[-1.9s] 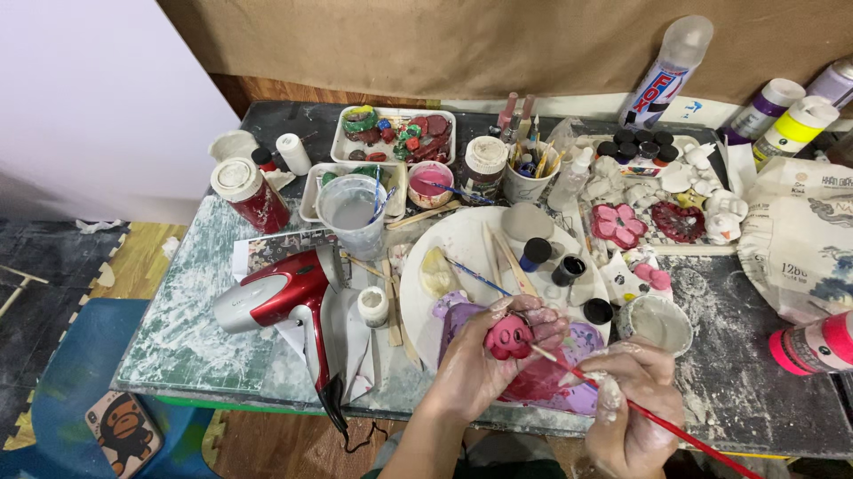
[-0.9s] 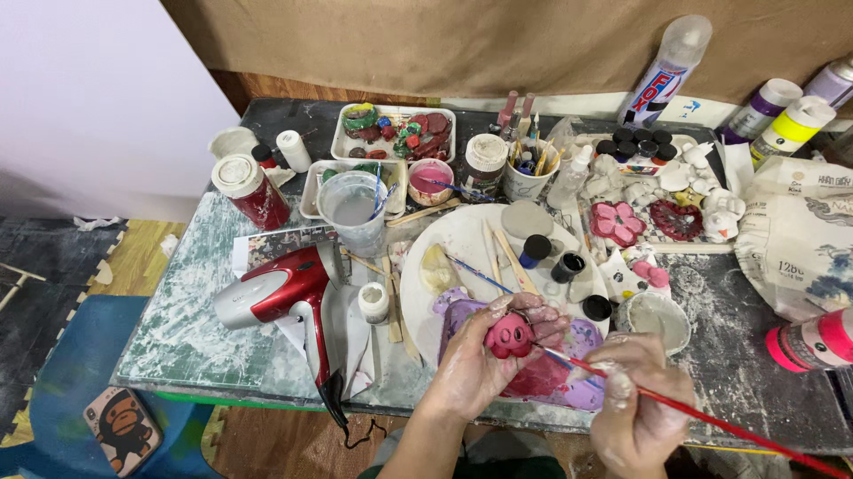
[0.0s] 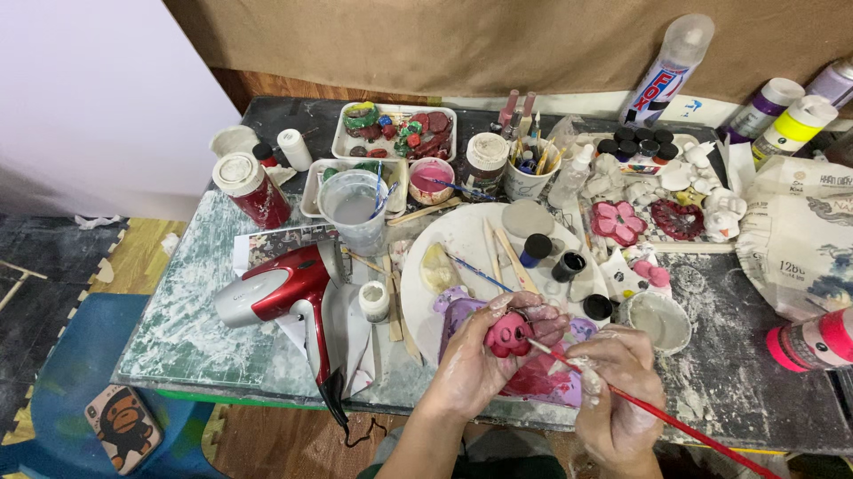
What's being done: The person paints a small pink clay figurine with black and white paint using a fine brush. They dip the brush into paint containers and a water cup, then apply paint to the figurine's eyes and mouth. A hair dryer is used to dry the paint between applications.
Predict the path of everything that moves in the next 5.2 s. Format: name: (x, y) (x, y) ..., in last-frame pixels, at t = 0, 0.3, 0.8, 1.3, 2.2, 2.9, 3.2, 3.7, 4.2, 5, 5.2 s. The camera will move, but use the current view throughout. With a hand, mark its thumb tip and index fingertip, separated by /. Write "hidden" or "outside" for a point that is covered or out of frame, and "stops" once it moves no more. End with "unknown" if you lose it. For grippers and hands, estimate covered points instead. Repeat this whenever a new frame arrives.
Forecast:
red-handled fine paintbrush: (652, 410) (658, 409) (658, 408) (660, 406) (663, 408) (665, 412) (672, 418) stops
right hand: (585, 366)/(603, 368) (587, 363)/(604, 362) (590, 365)/(609, 364) (591, 363)/(593, 369) (591, 365)/(604, 364) (589, 366)/(589, 370) (598, 375)/(618, 374) stops

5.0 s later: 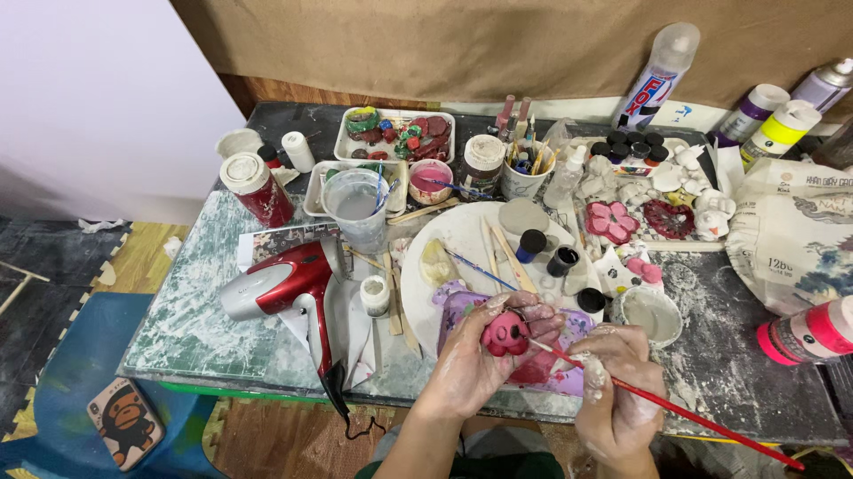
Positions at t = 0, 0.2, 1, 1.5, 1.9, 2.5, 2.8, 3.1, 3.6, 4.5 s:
red-handled fine paintbrush: (661, 402) (663, 401) (664, 404) (663, 403) (667, 403) (605, 427) stops
right hand: (590, 361)/(608, 359) (593, 362)/(611, 362) (592, 361)/(610, 359) (591, 361)/(607, 360) (593, 364)/(611, 362) (566, 383)/(586, 391) (559, 378)/(579, 384) (559, 380)/(579, 386) (556, 377)/(570, 381) (563, 379)/(580, 383)

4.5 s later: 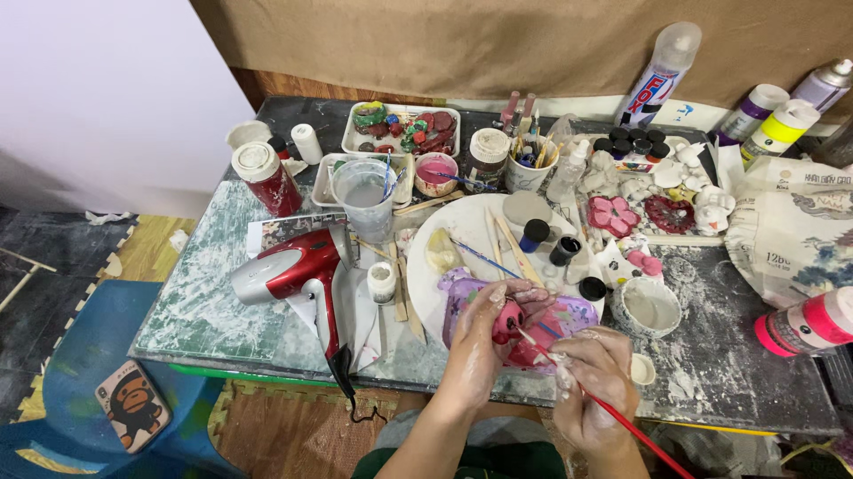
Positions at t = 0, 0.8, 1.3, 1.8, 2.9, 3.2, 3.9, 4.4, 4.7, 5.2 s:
small pink clay figurine: (507, 321) (507, 320) (507, 322) (507, 321) (506, 322) (507, 321) (505, 320) (505, 305) stops
red-handled fine paintbrush: (604, 404) (609, 406) (611, 406) (611, 407) (609, 405) (611, 406) (720, 376) (735, 335) (691, 318) (682, 299)
right hand: (564, 361)/(581, 363) (565, 362)/(583, 363) (567, 363)/(584, 365) (568, 363)/(587, 365) (565, 360)/(585, 363) (570, 363)/(587, 365) (691, 356)/(685, 365) (692, 313)/(694, 321) (653, 302)/(660, 304) (651, 276)/(650, 279)

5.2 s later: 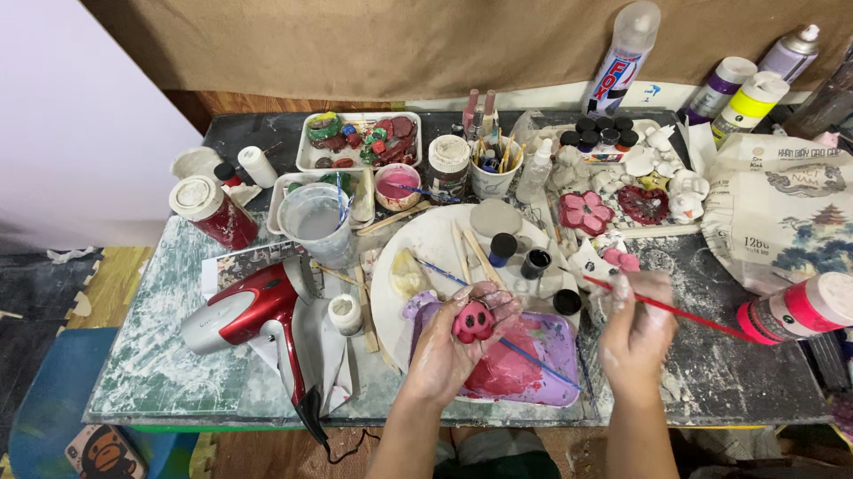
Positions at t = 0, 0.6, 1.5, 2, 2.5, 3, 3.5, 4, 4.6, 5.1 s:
small pink clay figurine: (473, 322) (472, 321) (484, 413) (494, 465) (496, 472) (497, 473) (499, 474) (494, 467) stops
red-handled fine paintbrush: (656, 303) (618, 277) outside outside outside outside outside outside stops
left hand: (457, 293)/(490, 289) (458, 290)/(490, 289) (467, 377)/(509, 373) (477, 418)/(528, 415) (483, 425)/(534, 425) (486, 429)/(536, 425) (487, 427)/(537, 426) (481, 420)/(532, 423) stops
right hand: (622, 281)/(622, 285) (588, 266)/(593, 263) outside outside outside outside outside outside outside outside

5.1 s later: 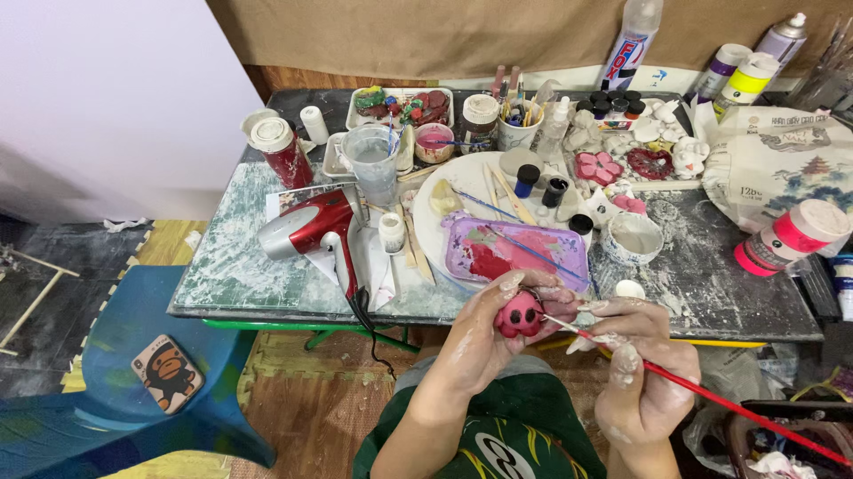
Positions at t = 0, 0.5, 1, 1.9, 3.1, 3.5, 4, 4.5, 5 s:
small pink clay figurine: (518, 315) (499, 267) (491, 237) (492, 227) (506, 221) stops
red-handled fine paintbrush: (693, 386) (746, 277) (626, 193) (635, 188) (595, 249) stops
left hand: (510, 277)/(548, 282) (487, 238)/(518, 237) (480, 214)/(506, 212) (481, 203)/(504, 203) (495, 198)/(519, 194) stops
right hand: (620, 346)/(634, 341) (718, 260)/(724, 259) (592, 194)/(595, 189) (601, 185)/(603, 187) (559, 235)/(573, 231) (553, 237)/(562, 232) (553, 232)/(559, 231) (558, 231)/(550, 238) (555, 230)/(567, 231)

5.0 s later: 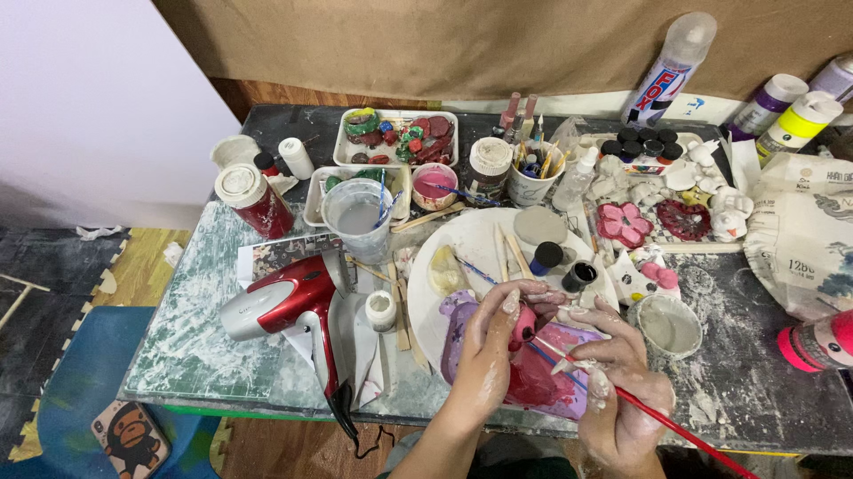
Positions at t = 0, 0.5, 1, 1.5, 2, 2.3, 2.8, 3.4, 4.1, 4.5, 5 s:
red-handled fine paintbrush: (641, 406) (642, 407) (642, 408) (644, 410) (645, 413) (646, 414) (647, 415) (648, 418) (702, 391) (689, 391) (696, 375)
left hand: (510, 293)/(542, 288) (512, 296)/(541, 288) (512, 295)/(543, 290) (513, 298)/(542, 292) (513, 299)/(544, 292) (512, 298)/(544, 291) (511, 299)/(542, 292) (515, 301)/(544, 296) (488, 295)/(525, 282) (501, 301)/(534, 285) (498, 299)/(532, 288)
right hand: (591, 370)/(605, 369) (588, 368)/(601, 373) (588, 364)/(593, 372) (589, 369)/(605, 372) (589, 364)/(577, 376) (595, 369)/(590, 378) (595, 373)/(601, 378) (595, 374)/(611, 377) (629, 353)/(657, 354) (621, 360)/(627, 358) (622, 339)/(634, 341)

